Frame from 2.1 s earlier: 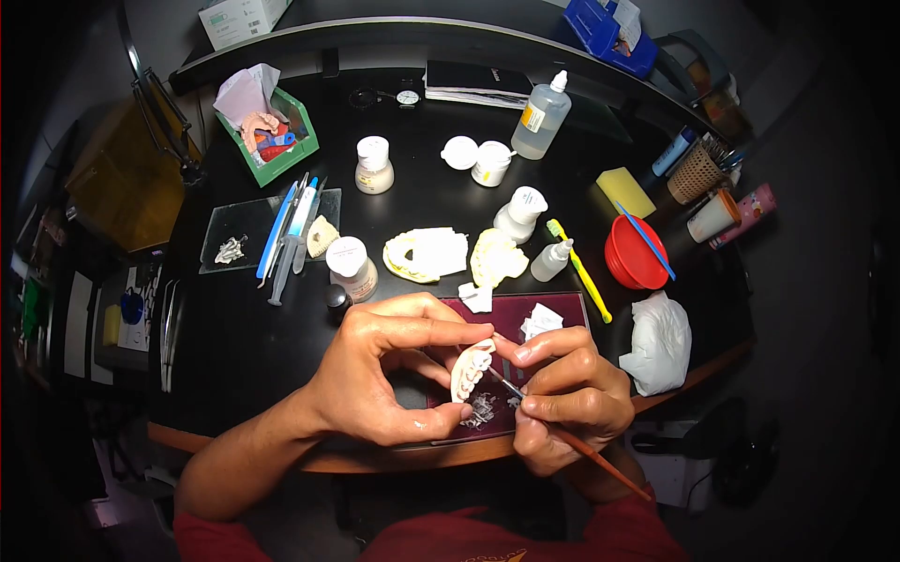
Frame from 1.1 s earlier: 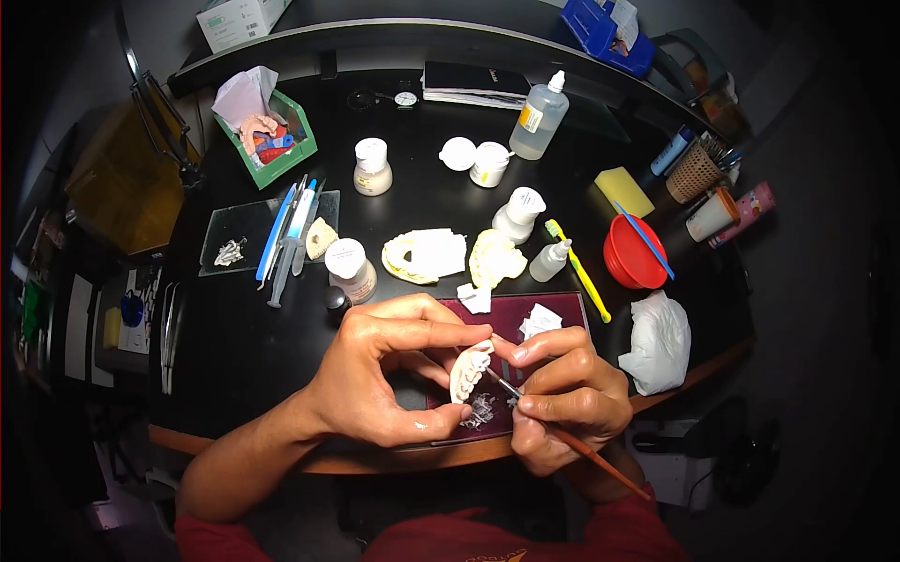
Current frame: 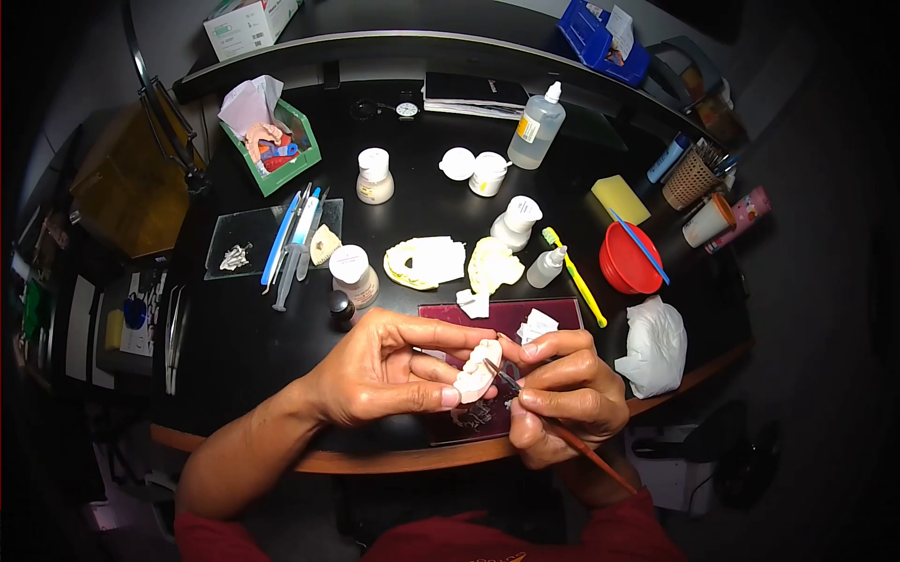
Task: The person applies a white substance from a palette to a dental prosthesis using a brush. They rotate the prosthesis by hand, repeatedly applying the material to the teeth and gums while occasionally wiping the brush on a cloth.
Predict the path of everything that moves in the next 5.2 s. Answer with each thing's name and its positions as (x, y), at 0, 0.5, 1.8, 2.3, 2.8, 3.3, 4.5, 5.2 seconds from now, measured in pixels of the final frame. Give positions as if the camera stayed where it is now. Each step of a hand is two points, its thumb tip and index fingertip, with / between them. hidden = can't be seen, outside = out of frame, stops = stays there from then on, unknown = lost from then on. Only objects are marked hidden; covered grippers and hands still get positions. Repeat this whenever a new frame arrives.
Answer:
white dental model with teeth: (478, 371) (477, 370) (474, 373) (475, 378) (471, 364) (462, 345) (467, 356) (466, 365)
fine brush with brown wooden handle: (560, 429) (556, 432) (553, 437) (555, 439) (611, 417) (588, 449) (584, 449) (592, 422)
left hand: (453, 400)/(487, 336) (454, 397)/(487, 333) (446, 396)/(479, 339) (445, 406)/(485, 339) (450, 403)/(476, 322) (449, 380)/(461, 302) (456, 390)/(478, 326) (458, 405)/(484, 334)
right hand: (513, 398)/(524, 398) (510, 399)/(517, 400) (499, 411)/(513, 408) (500, 414)/(515, 410) (576, 401)/(587, 393) (548, 427)/(553, 424) (547, 427)/(551, 424) (550, 416)/(559, 403)

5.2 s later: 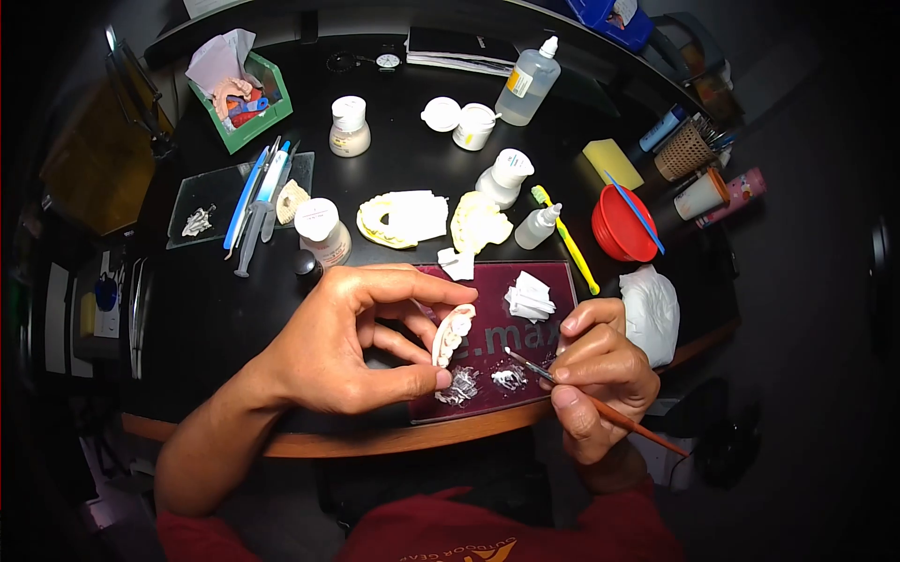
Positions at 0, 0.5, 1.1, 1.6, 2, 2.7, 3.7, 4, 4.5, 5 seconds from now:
fine brush with brown wooden handle: (596, 403) (562, 393) (552, 400) (549, 403) (549, 403) (549, 404) (553, 409) stops
right hand: (548, 395)/(560, 380) (513, 366)/(523, 358) (502, 374)/(514, 369) (499, 377)/(513, 372) (500, 378)/(515, 372) (499, 379)/(511, 374) (502, 377)/(514, 377) (503, 377)/(513, 375) (507, 373)/(515, 372) (510, 373)/(518, 372)

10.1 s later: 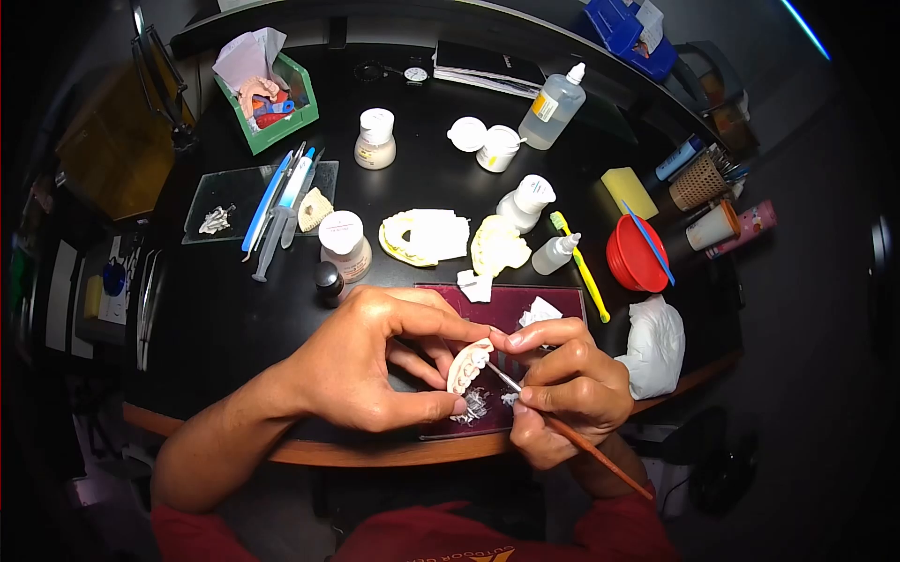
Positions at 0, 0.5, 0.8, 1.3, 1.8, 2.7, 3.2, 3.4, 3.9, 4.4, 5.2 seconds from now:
white dental model with teeth: (468, 365) (468, 365) (468, 363) (468, 352) (468, 355) (469, 377) (470, 375) (466, 363) (461, 344) (461, 309) (465, 311)
fine brush with brown wooden handle: (568, 431) (568, 432) (577, 424) (581, 458) (585, 455) (580, 454) (619, 379) (584, 349) (567, 351) (558, 350) (541, 382)
left hand: (455, 409)/(494, 338) (454, 408)/(494, 338) (453, 406)/(489, 332) (453, 398)/(486, 322) (454, 400)/(486, 323) (457, 417)/(485, 352) (462, 414)/(485, 347) (465, 404)/(484, 335) (472, 390)/(475, 316) (469, 361)/(464, 278) (457, 346)/(465, 274)
right hand: (519, 398)/(528, 397) (518, 399)/(529, 399) (534, 393)/(547, 393) (543, 432)/(550, 428) (545, 428)/(552, 428) (545, 427)/(555, 424) (566, 358)/(585, 337) (536, 323)/(545, 302) (503, 330)/(516, 298) (480, 342)/(499, 300) (468, 365)/(500, 327)

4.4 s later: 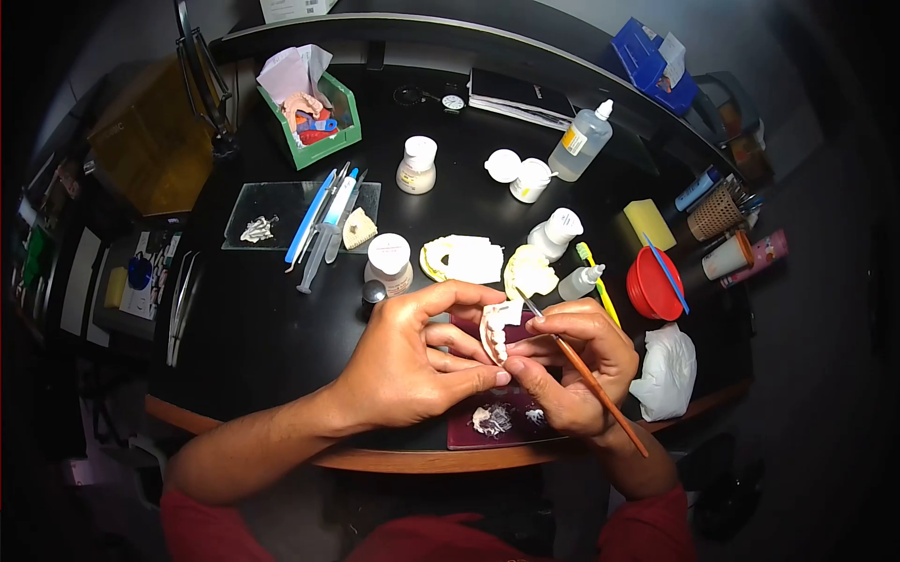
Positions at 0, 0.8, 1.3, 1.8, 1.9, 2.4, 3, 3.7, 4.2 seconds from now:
white dental model with teeth: (498, 330) (503, 332) (494, 344) (495, 356) stops
fine brush with brown wooden handle: (582, 370) (567, 397) (577, 404) (580, 420) (578, 425) (572, 432) stops
left hand: (503, 377)/(501, 302) (494, 363)/(503, 299) (488, 375)/(503, 319) (486, 380)/(509, 338) (484, 379)/(510, 337) (482, 380)/(513, 340) (483, 381)/(511, 340) (487, 384)/(512, 342) (491, 382)/(514, 340)
right hand: (513, 361)/(533, 324) (502, 380)/(535, 347) (543, 392)/(555, 365) (535, 394)/(546, 384) (534, 395)/(545, 388) (520, 402)/(536, 396) stops

